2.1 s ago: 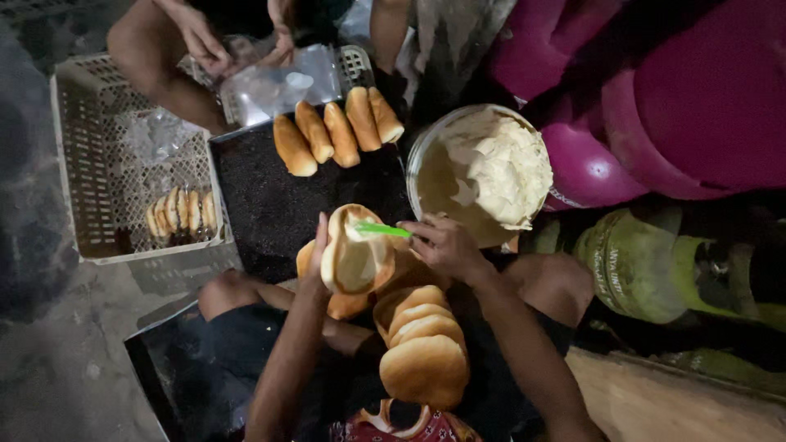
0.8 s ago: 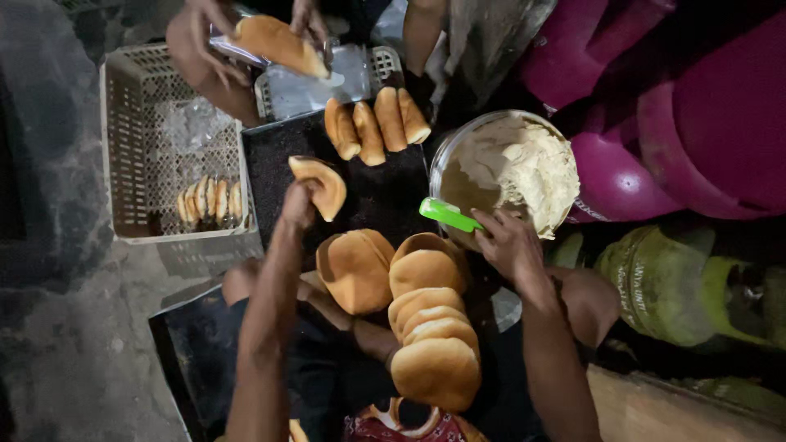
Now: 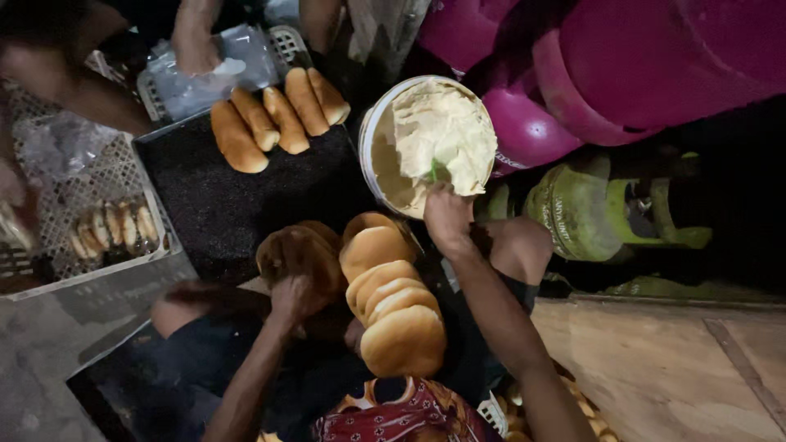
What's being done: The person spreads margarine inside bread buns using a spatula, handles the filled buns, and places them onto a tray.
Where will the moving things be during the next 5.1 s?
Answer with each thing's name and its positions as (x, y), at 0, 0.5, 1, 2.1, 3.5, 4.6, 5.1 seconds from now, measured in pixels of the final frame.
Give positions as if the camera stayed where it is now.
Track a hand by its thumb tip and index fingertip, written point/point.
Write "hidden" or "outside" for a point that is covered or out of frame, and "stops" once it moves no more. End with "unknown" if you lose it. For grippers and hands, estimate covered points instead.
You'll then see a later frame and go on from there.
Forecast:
green spatula: (437, 173) (402, 198) (339, 232) (384, 192) (354, 216) (373, 199) (386, 189)
golden bread bun: (295, 263) (268, 265) (297, 241) (262, 201) (227, 145) (227, 145) hidden
golden bread bun: hidden (264, 272) (264, 272) (264, 272) (311, 259) (251, 214) (223, 174)
left hand: (323, 294)/(312, 251) (283, 260)/(282, 244) (290, 211)/(313, 212) (288, 208)/(276, 190) (281, 227)/(318, 222) (267, 206)/(261, 184) (229, 178)/(230, 175)
right hand: (438, 197)/(443, 188) (411, 211)/(417, 208) (368, 238)/(354, 221) (409, 207)/(403, 187) (375, 225)/(371, 210) (403, 209)/(394, 192) (409, 205)/(411, 192)

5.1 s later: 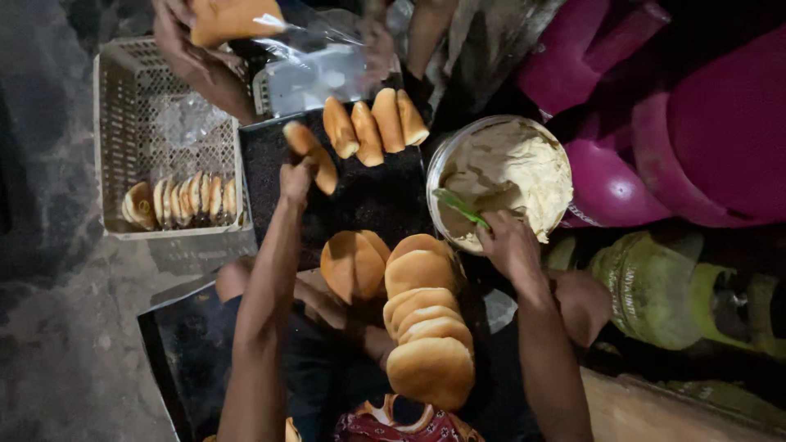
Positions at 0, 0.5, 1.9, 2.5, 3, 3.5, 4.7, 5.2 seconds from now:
green spatula: (459, 206) (472, 203) (419, 231) (452, 217) (486, 211) (475, 211) (396, 240) (460, 205)
golden bread bun: (311, 156) (333, 134) (333, 134) hidden hidden hidden hidden hidden
golden bread bun: (351, 266) (369, 258) (331, 216) (319, 188) (322, 142) stops
golden bread bun: hidden hidden (368, 262) (368, 262) (366, 267) (363, 241) (335, 215) (339, 194)
left hand: (314, 161)/(315, 158) (372, 284)/(376, 234) (338, 211)/(343, 198) (331, 189)/(324, 172) (373, 247)/(363, 212) (377, 252)/(358, 212) (335, 207)/(348, 200) (335, 205)/(334, 184)
right hand: (478, 228)/(483, 215) (481, 228)/(483, 223) (447, 251)/(437, 230) (474, 233)/(477, 217) (485, 237)/(491, 223) (480, 227)/(475, 226) (430, 247)/(416, 225) (485, 225)/(482, 204)

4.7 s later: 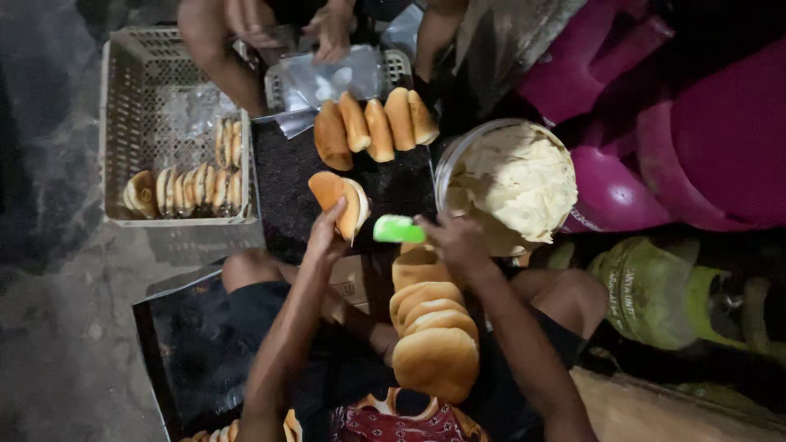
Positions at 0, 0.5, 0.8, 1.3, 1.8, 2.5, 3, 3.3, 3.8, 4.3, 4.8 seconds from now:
green spatula: (399, 230) (461, 198) (462, 200) (496, 216) (478, 213) (436, 218) (420, 218) (393, 237) (451, 203) (461, 211) (484, 189)
golden bread bun: (340, 204) (343, 186) (307, 177) (342, 134) (342, 134) (342, 134) (342, 134) (342, 134) hidden hidden hidden
golden bread bun: (435, 363) (435, 363) (435, 363) (435, 363) (447, 319) (401, 226) (382, 232) (367, 225) (324, 187) (316, 175) (336, 138)
left hand: (338, 198)/(351, 192) (337, 197)/(337, 177) (308, 176)/(311, 165) (437, 344)/(430, 297) (460, 350)/(460, 280) (377, 208)/(409, 199) (353, 196)/(387, 201) (352, 194)/(380, 200) (332, 184)/(334, 174) (315, 175)/(318, 165) (439, 281)/(432, 252)
right hand: (431, 238)/(419, 215) (485, 217)/(483, 197) (482, 218)/(483, 195) (512, 240)/(512, 227) (475, 228)/(483, 233) (451, 233)/(450, 235) (434, 232)/(431, 216) (425, 241)/(411, 222) (473, 222)/(471, 206) (484, 225)/(484, 202) (490, 223)/(497, 211)

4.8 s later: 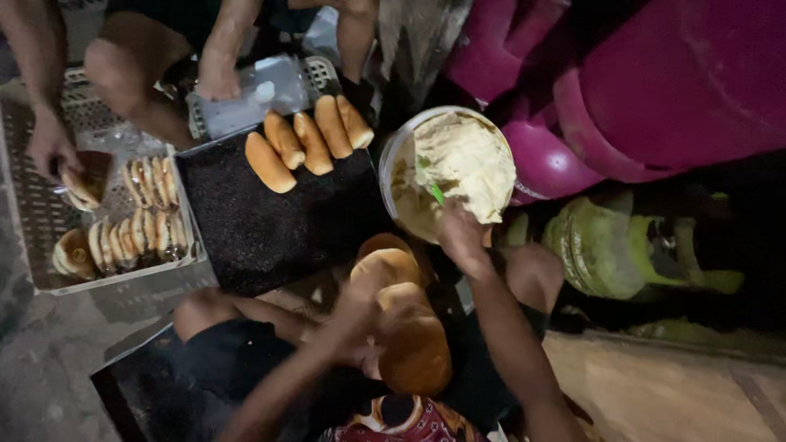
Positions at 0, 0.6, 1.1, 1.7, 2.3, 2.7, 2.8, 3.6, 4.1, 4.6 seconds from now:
green spatula: (432, 185) (430, 196) (351, 249) (350, 264) (399, 209) (409, 207) (427, 203) (427, 211) (357, 250) (357, 257)
golden bread bun: (414, 354) (395, 330) (337, 267) (293, 246) (288, 219) (262, 163) (265, 170) (265, 170) (265, 170) hidden
golden bread bun: hidden hidden (402, 359) (402, 359) (402, 359) (402, 359) (402, 359) (402, 322) (339, 276) (313, 248)
left hand: (400, 287)/(389, 260) (422, 354)/(399, 283) (300, 230)/(344, 233) (298, 233)/(310, 223) (311, 212)/(307, 203) (304, 184)/(269, 172) (337, 211)/(307, 189) (435, 351)/(392, 280) (304, 241)/(349, 241) (317, 245)/(332, 235)
right hand: (444, 218)/(449, 205) (435, 213)/(432, 213) (382, 253)/(372, 238) (381, 261)/(366, 247) (427, 223)/(420, 204) (433, 221)/(431, 202) (438, 219)/(443, 204) (431, 222)/(429, 227) (387, 257)/(379, 241) (385, 259)/(370, 244)

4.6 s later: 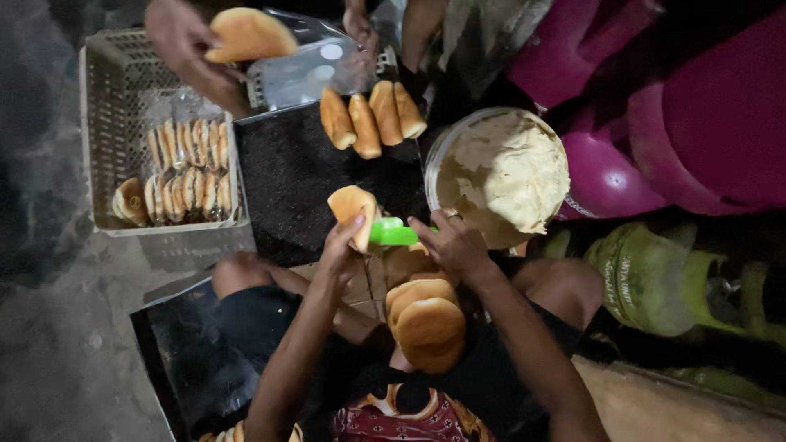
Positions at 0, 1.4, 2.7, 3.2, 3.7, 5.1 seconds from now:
green spatula: (394, 233) (494, 176) (387, 237) (439, 198) (448, 203) (412, 223)
golden bread bun: (355, 216) (312, 124) hidden hidden hidden hidden
golden bread bun: (430, 334) (417, 315) (356, 228) (313, 179) (308, 179) (314, 135)
golden bread bun: hidden hidden (411, 318) (411, 318) (411, 318) (368, 250)
left hand: (356, 215)/(371, 208) (451, 330)/(453, 298) (344, 218)/(367, 215) (321, 188)/(312, 165) (306, 169)/(310, 162) (347, 216)/(378, 221)
right hand: (422, 239)/(410, 222) (488, 212)/(496, 204) (413, 243)/(402, 231) (465, 218)/(461, 200) (470, 219)/(471, 201) (431, 235)/(428, 222)

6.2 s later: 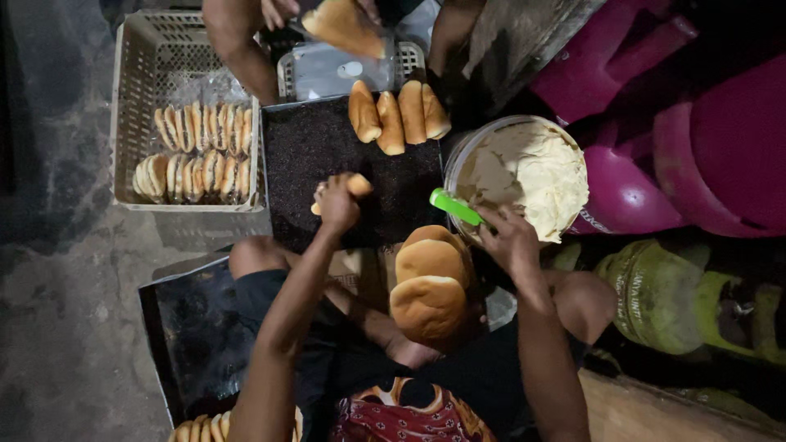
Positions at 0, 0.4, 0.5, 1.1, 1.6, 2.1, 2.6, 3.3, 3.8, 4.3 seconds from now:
green spatula: (456, 207) (463, 210) (468, 207) (492, 190) (462, 205) (402, 248) (441, 221) (478, 207) (500, 159) (470, 208)
golden bread bun: (341, 193) (330, 172) (325, 158) (354, 131) (354, 131) (354, 131) hidden hidden hidden hidden
golden bread bun: (427, 308) (427, 308) (427, 308) (431, 310) (396, 265) (367, 233) (344, 197) (323, 159) (343, 134) (343, 134)
golden bread bun: hidden hidden hidden hidden (432, 288) (432, 288) (432, 288) (432, 288) (444, 275) (388, 230)
left hand: (349, 195)/(347, 173) (327, 173)/(330, 161) (327, 156)/(325, 148) (453, 334)/(460, 294) (403, 250)/(413, 240) (352, 201)/(376, 207) (347, 197)/(349, 188) (326, 156)/(327, 149) (451, 315)/(457, 268) (397, 205)/(395, 206)
right hand: (479, 227)/(478, 204) (485, 229)/(484, 208) (489, 228)/(490, 207) (491, 224)/(496, 201) (472, 230)/(471, 225) (428, 254)/(419, 237) (467, 233)/(462, 216) (493, 226)/(498, 211) (496, 201)/(503, 183) (480, 225)/(481, 217)

